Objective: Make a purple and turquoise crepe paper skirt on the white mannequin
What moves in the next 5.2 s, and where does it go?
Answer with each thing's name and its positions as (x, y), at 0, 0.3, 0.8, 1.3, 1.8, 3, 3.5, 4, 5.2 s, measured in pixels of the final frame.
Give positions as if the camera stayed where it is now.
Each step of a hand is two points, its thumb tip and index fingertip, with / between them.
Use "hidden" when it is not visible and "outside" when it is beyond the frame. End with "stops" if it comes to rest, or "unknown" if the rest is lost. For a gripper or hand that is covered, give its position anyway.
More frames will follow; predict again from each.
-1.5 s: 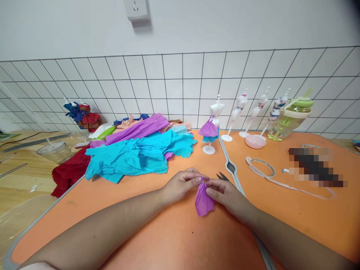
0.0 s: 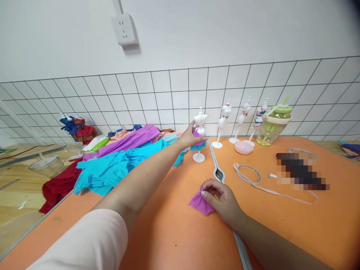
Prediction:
pleated purple crepe paper piece: (201, 202) (198, 199) (178, 173) (177, 172) (178, 169) (180, 170) (180, 171) (178, 170) (174, 167)
white mannequin with purple and turquoise skirt: (199, 134) (190, 141) (171, 160) (170, 163) (171, 162) (172, 163) (174, 163) (174, 162) (170, 163)
left hand: (209, 140)/(202, 126) (199, 149)/(194, 138) (178, 179)/(179, 150) (165, 179)/(178, 150) (175, 180)/(180, 149) (177, 184)/(183, 154) (176, 178)/(182, 156) (175, 178)/(181, 160) (168, 174)/(179, 158)
right hand: (201, 191)/(202, 195) (201, 190)/(201, 192) (179, 165)/(182, 164) (177, 165)/(179, 163) (180, 161)/(183, 159) (179, 161)/(181, 160) (180, 161)/(183, 159) (181, 160)/(180, 157) (179, 170)/(183, 168)

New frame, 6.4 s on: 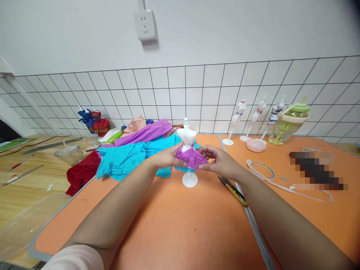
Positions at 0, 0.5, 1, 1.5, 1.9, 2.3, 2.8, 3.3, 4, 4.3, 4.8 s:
pleated purple crepe paper piece: (193, 158) (192, 159) (187, 163) (186, 158) (186, 160) (183, 158) (189, 157) (194, 161) (197, 159) (196, 159) (201, 160)
white mannequin with purple and turquoise skirt: (188, 153) (188, 152) (189, 153) (190, 153) (191, 152) (184, 150) (188, 150) (194, 153) (194, 153) (195, 152) (197, 154)
left hand: (189, 167)/(194, 150) (191, 157)/(195, 136) (190, 149)/(196, 139) (191, 166)/(199, 146) (192, 158)/(197, 143) (192, 144)/(189, 133) (194, 144)/(193, 137) (199, 149)/(195, 143) (199, 146)/(195, 139) (199, 147)/(198, 140) (199, 160)/(199, 137)
right hand: (199, 166)/(198, 157) (203, 164)/(199, 152) (200, 162)/(200, 154) (193, 168)/(200, 159) (204, 167)/(205, 159) (194, 160)/(197, 155) (204, 152)/(203, 151) (202, 152)/(203, 153) (205, 149)/(207, 146) (197, 158)/(200, 148) (205, 151)/(204, 143)

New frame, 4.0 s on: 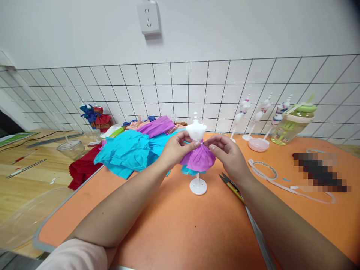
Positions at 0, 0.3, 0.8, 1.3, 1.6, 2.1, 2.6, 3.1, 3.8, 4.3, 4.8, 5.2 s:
pleated purple crepe paper piece: (200, 157) (199, 157) (204, 159) (210, 159) (209, 156) (203, 141) (202, 144) (210, 140) stops
white mannequin with purple and turquoise skirt: (197, 151) (198, 150) (200, 152) (209, 149) (212, 148) (204, 141) (200, 139) (208, 134) stops
small purple crepe paper rectangle: hidden hidden hidden hidden (175, 159) (175, 159) (175, 159) (175, 159) (175, 159) (189, 171) (209, 190) (202, 193)
left hand: (202, 145)/(198, 137) (202, 145)/(201, 138) (202, 158)/(202, 136) (206, 165)/(205, 136) (213, 179)/(208, 166) (207, 166)/(205, 167) (203, 163)/(204, 164) (206, 153)/(208, 154) (192, 165)/(199, 160) (177, 163)/(178, 165) (205, 182)/(208, 182) (198, 172)/(200, 174)
right hand: (208, 147)/(210, 145) (199, 156)/(203, 146) (208, 150)/(207, 141) (212, 147)/(213, 138) (212, 144)/(218, 138) (213, 148)/(216, 139) (216, 156)/(206, 147) (222, 175)/(225, 178) (219, 180)/(221, 181) (219, 188)/(212, 183) (214, 186)/(209, 173) (212, 193)/(205, 180)

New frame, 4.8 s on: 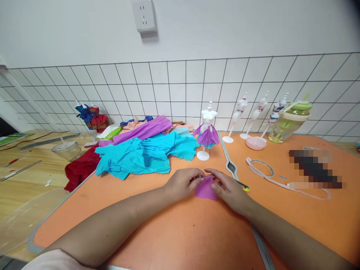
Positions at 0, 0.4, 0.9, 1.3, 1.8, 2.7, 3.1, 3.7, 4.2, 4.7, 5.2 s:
small purple crepe paper rectangle: (206, 188) (199, 191) (196, 191) (195, 190) (184, 174) stops
white tape roll: (261, 168) (261, 168) (261, 168) (255, 166) (232, 160) (185, 169) (188, 171) (195, 183) (199, 186) (202, 184) (203, 184)
yellow and black thread snips: (242, 185) (242, 185) (242, 185) (242, 185) (242, 185) (242, 185) (242, 185) (242, 185) (242, 185) (242, 185) (218, 173)
left hand: (202, 180)/(206, 181) (195, 171)/(198, 172) (194, 173)/(194, 173) (193, 176)/(196, 164) (201, 180)/(205, 176) (190, 165)/(194, 155) (203, 179)/(193, 154) (211, 202)/(205, 170) (206, 209)/(217, 201) (209, 190)/(209, 202) (206, 186)/(212, 177)
right hand: (211, 184)/(206, 171) (210, 191)/(203, 178) (209, 191)/(205, 182) (255, 165)/(254, 163) (234, 168)/(237, 172) (209, 188)/(212, 200) (210, 192)/(211, 193) (211, 192)/(208, 194) (219, 181)/(218, 188) (219, 180)/(220, 186) (224, 174)/(224, 178)

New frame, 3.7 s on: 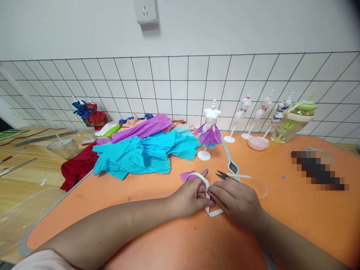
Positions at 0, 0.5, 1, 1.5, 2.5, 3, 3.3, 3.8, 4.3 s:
white tape roll: (197, 185) (201, 188) (205, 187) (207, 187) (199, 169) (201, 170) (203, 171) (205, 175) (204, 174)
yellow and black thread snips: (226, 176) (226, 176) (226, 176) (224, 177) (230, 175) (220, 180) (220, 183) (218, 183) (241, 169)
left hand: (214, 204)/(207, 171) (209, 211)/(220, 203) (213, 193)/(211, 205) (209, 188)/(214, 178) (200, 176)/(199, 157) (200, 179)/(198, 156) (202, 181)/(199, 156) (204, 186)/(203, 160) (205, 184)/(199, 158)
right hand: (214, 194)/(211, 196) (222, 184)/(221, 190) (223, 182)/(223, 189) (227, 176)/(227, 180) (226, 179)/(224, 176) (222, 179)/(216, 184) (220, 179)/(216, 186) (216, 181)/(218, 192) (240, 171)/(246, 179)

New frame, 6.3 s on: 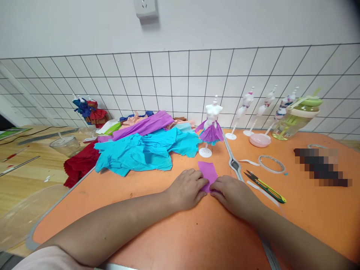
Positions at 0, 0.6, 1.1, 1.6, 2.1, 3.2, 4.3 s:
small purple crepe paper rectangle: (208, 174) (210, 175) (208, 178) (206, 181) (209, 184) (210, 187) (210, 189)
left hand: (207, 194)/(208, 187) (206, 190)/(206, 192) (205, 190)/(204, 192) (200, 190)/(205, 190) stops

